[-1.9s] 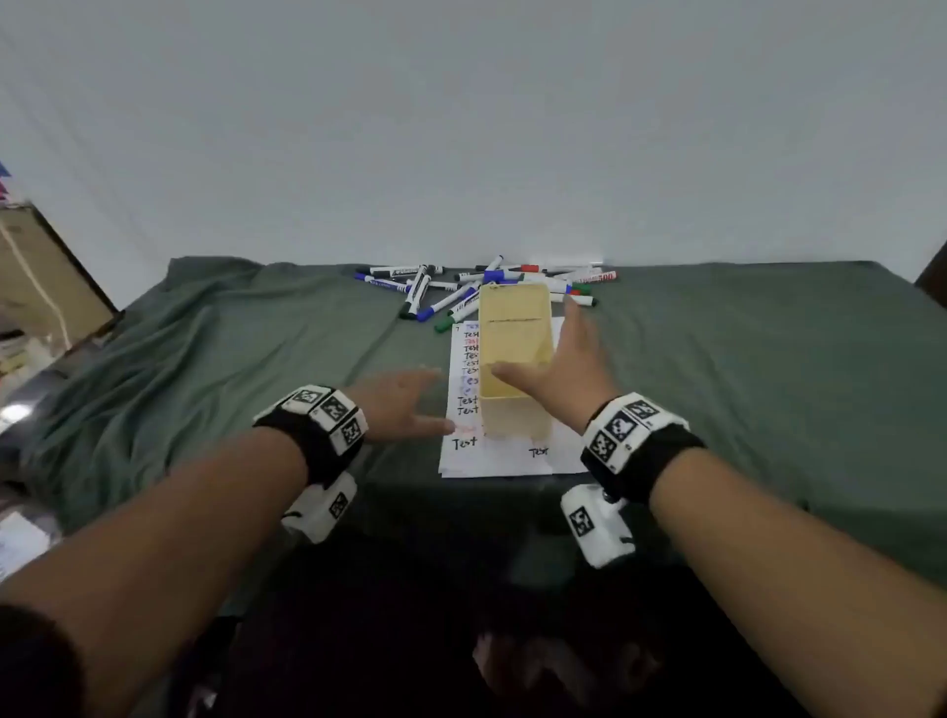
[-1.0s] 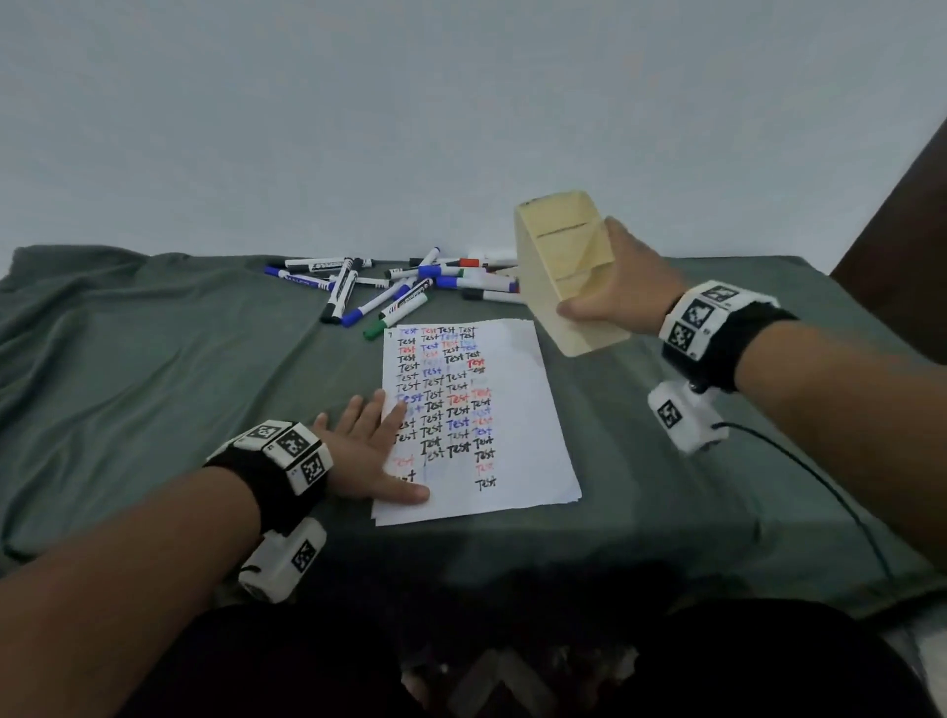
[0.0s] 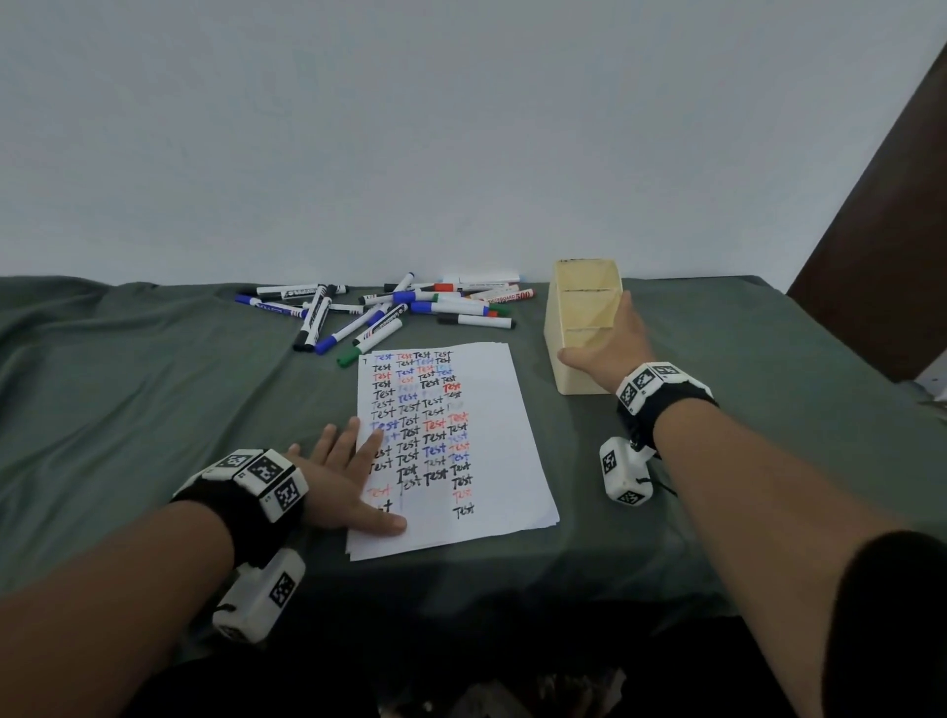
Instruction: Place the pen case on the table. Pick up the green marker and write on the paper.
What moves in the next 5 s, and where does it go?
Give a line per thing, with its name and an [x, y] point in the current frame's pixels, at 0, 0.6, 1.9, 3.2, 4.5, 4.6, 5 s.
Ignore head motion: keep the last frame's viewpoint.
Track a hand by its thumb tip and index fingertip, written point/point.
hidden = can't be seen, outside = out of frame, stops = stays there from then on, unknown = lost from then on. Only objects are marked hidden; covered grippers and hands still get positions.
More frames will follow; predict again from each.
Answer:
cream pen case: [583, 326] [595, 322] stops
green marker: [371, 342] [371, 342] [371, 342] [399, 335] [474, 370] [474, 370] [477, 359]
green marker cap: [348, 357] [348, 357] [348, 357] [366, 348] [286, 386] [286, 387] hidden
left hand: [407, 525]/[377, 433] [406, 527]/[378, 435] [406, 474]/[375, 434] [372, 345]/[373, 342] [280, 395]/[298, 377] [282, 399]/[302, 375] [384, 377]/[374, 341]
right hand: [560, 352]/[615, 305] [575, 347]/[640, 298] [468, 428]/[475, 375] [466, 411]/[478, 326] [482, 378]/[489, 376] [481, 376]/[488, 376] [485, 370]/[490, 365]

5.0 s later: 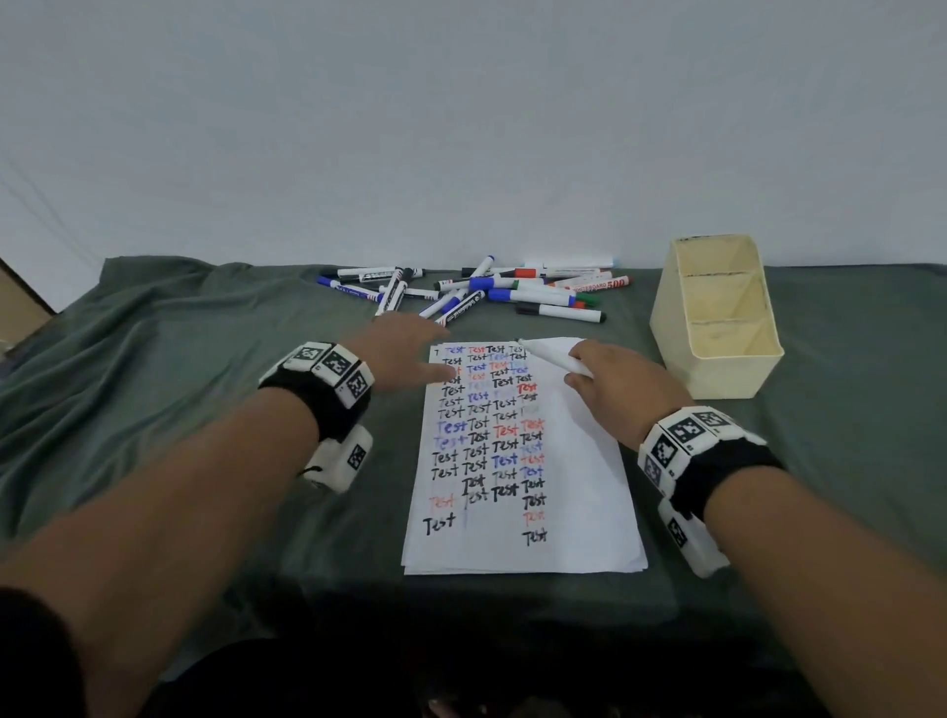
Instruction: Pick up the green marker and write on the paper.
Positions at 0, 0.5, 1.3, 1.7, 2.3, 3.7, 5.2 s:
green marker: [558, 358] [574, 332] [582, 305] [569, 312] [567, 315] [584, 314] [583, 311]
left hand: [454, 372]/[446, 330] [503, 409]/[490, 346] [507, 411]/[490, 347] [508, 411]/[490, 349] [509, 412]/[489, 348] [508, 413]/[488, 349] [462, 384]/[456, 344]
right hand: [567, 372]/[572, 365] [575, 378]/[558, 334] [552, 316]/[564, 307] [543, 323]/[551, 323] [542, 325]/[548, 326] [556, 321]/[563, 323] [555, 313]/[563, 315]

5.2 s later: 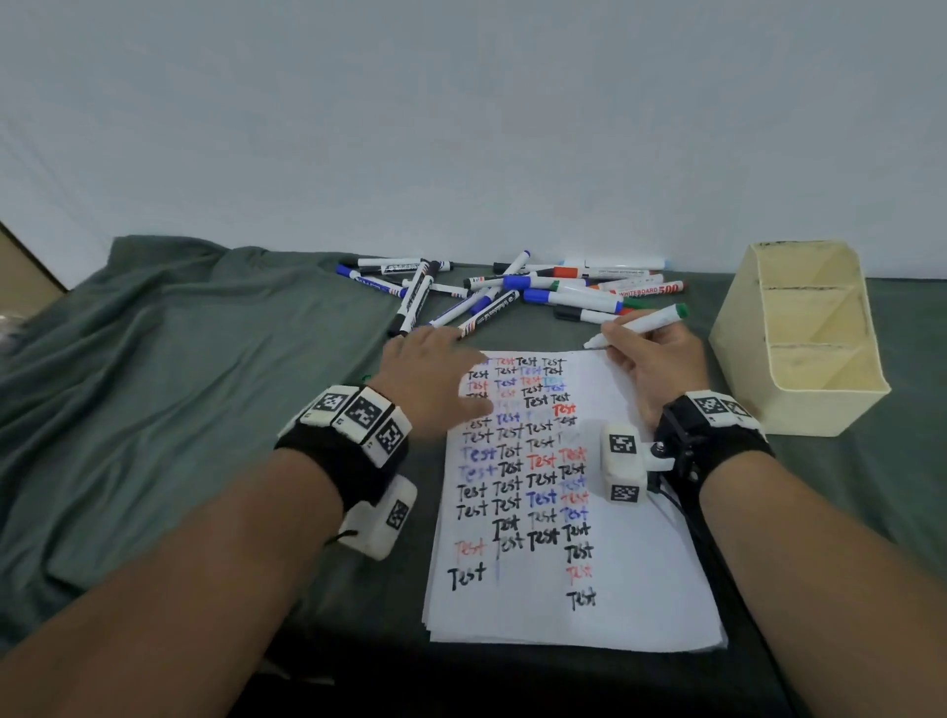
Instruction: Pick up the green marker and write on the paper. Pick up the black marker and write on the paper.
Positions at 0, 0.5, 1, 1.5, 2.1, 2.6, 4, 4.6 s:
green marker: [639, 326] [610, 311] [624, 300] [629, 310] [622, 357] [587, 376] [350, 389] [350, 389]
green marker cap: hidden hidden [526, 315] [559, 319] [557, 355] [541, 368] [324, 449] hidden
left hand: [493, 401]/[487, 352] [414, 382]/[409, 381] [519, 297]/[521, 315] [550, 300]/[553, 322] [560, 328]/[556, 355] [549, 400]/[557, 332] [393, 380]/[379, 345] [559, 336]/[550, 319]
right hand: [603, 324]/[611, 327] [591, 321]/[590, 313] [601, 307]/[595, 299] [605, 312]/[602, 303] [598, 358]/[599, 350] [578, 388]/[568, 355] [594, 419]/[610, 361] [592, 415]/[615, 363]

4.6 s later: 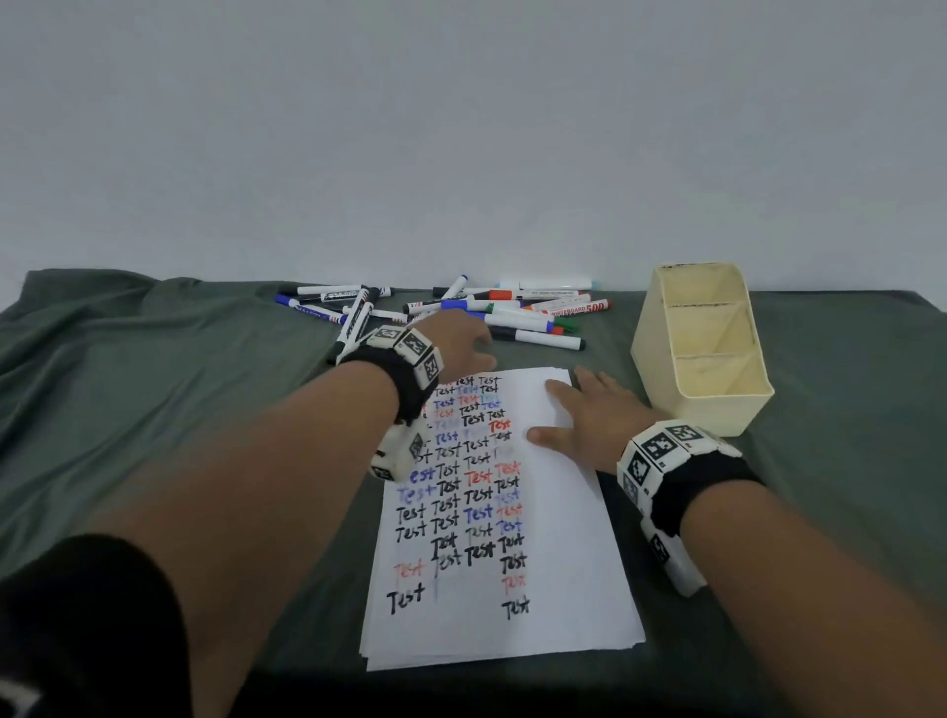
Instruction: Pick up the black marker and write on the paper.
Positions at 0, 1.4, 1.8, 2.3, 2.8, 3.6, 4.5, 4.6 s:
black marker: [539, 338] [528, 376] [536, 383] [527, 380] [530, 374] [556, 376] [539, 338] [540, 337]
black marker cap: [503, 333] [499, 374] [459, 377] [412, 380] [368, 382] stops
left hand: [494, 356]/[486, 340] [501, 373]/[503, 368] [520, 379]/[511, 387] [412, 371]/[404, 363] [373, 395]/[373, 376] [475, 478]/[445, 387] stops
right hand: [528, 430]/[549, 379] [558, 384]/[553, 369] [551, 399]/[549, 391] [550, 393]/[555, 384] [549, 388]/[551, 372] [550, 375]/[539, 354] [513, 352]/[519, 348] [513, 358]/[516, 352]

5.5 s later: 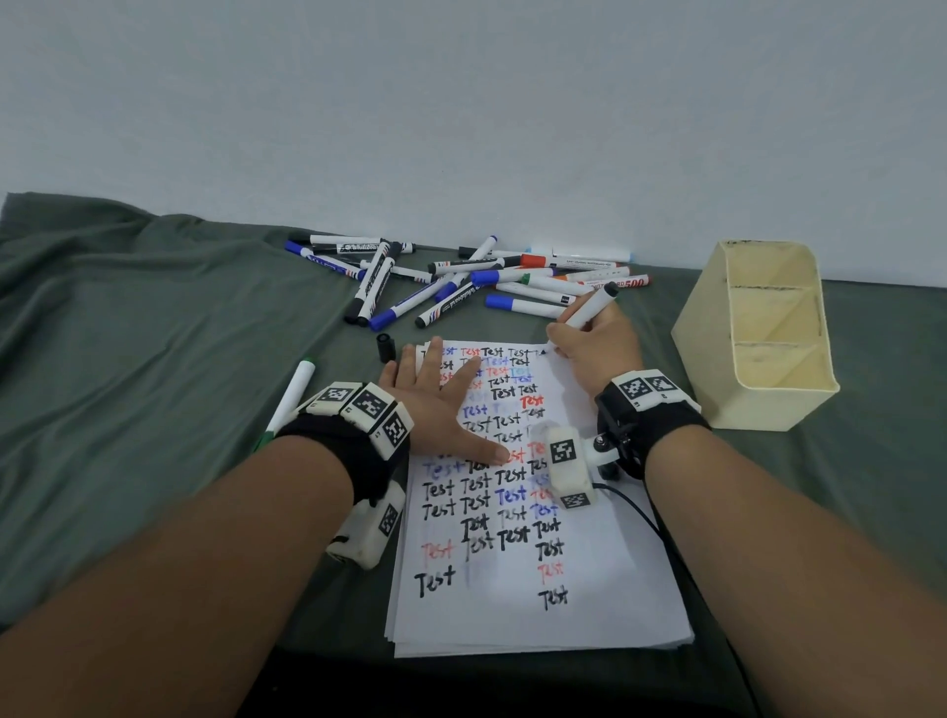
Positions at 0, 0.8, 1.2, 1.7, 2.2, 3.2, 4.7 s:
right hand: [554, 328]/[559, 322] [562, 328]/[567, 322] [565, 328]/[570, 321] [572, 325]/[573, 318] [566, 329]/[568, 319] [553, 324]/[568, 313] [572, 339]/[573, 333]

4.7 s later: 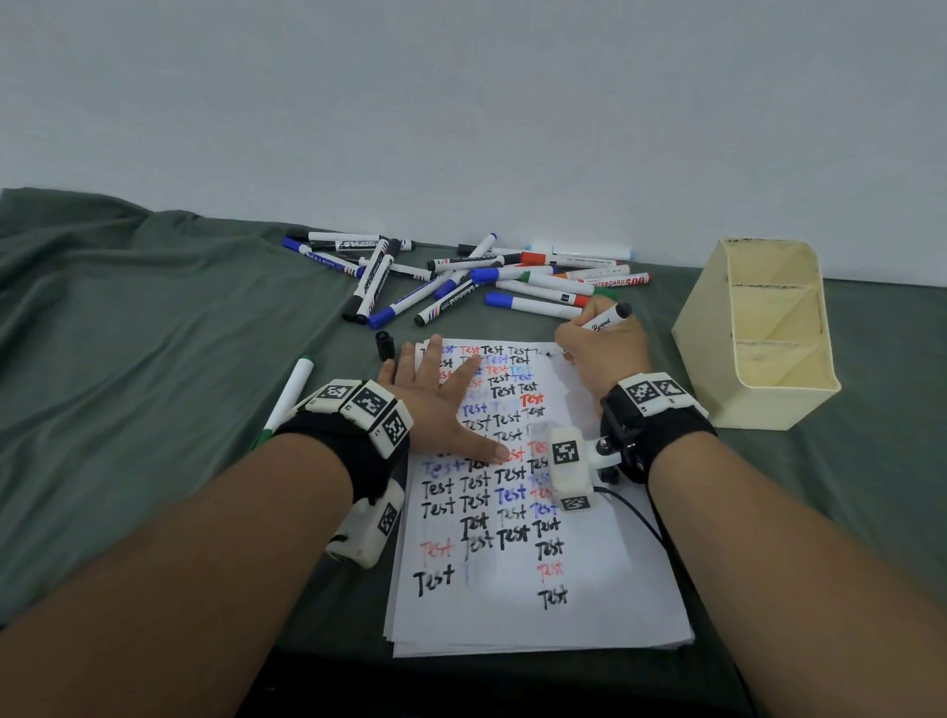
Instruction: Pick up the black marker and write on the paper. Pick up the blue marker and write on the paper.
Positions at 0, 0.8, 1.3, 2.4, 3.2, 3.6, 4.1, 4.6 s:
black marker: [604, 318] [604, 340] [570, 356] [561, 369] [380, 375] [301, 386] hidden hidden
black marker cap: [385, 345] [385, 345] [385, 345] [514, 356] hidden hidden hidden hidden
left hand: [506, 458]/[475, 356] [507, 458]/[475, 357] [492, 403]/[460, 355] [501, 353]/[509, 352] [357, 398]/[371, 380] [294, 404]/[287, 387] [354, 376]/[332, 363] [449, 312]/[443, 301]
right hand: [572, 337]/[574, 331] [560, 327]/[566, 337] [577, 368]/[581, 356] [563, 380]/[568, 365] [540, 374]/[543, 362] [527, 389]/[530, 379] [580, 396]/[586, 359] [571, 388]/[592, 346]

